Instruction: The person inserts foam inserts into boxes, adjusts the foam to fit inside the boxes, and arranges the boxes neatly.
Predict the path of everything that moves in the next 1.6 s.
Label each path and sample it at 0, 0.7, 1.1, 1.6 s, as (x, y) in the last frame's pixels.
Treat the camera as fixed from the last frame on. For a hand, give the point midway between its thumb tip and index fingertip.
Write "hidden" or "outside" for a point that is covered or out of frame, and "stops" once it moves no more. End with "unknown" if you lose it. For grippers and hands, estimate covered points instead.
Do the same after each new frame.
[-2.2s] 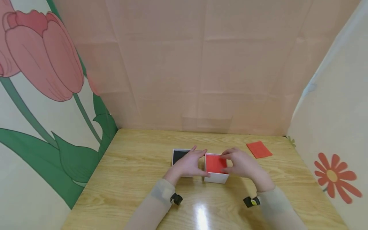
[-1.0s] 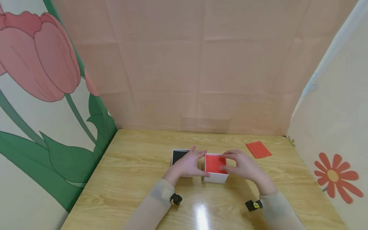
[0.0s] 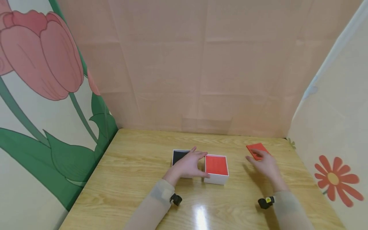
right hand: (256, 153) (266, 152) stops

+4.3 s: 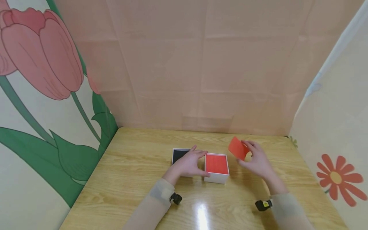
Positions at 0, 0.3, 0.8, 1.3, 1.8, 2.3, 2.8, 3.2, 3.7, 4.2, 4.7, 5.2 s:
red square foam insert: (239, 149) (231, 153) (222, 160) (219, 161) stops
right hand: (246, 150) (239, 154) (231, 161) (228, 161) (226, 162) (225, 162) (230, 161) (234, 163) stops

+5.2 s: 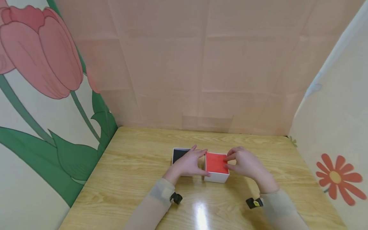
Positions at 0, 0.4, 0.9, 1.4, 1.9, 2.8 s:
right hand: (232, 165) (231, 165) (224, 162) (217, 163) stops

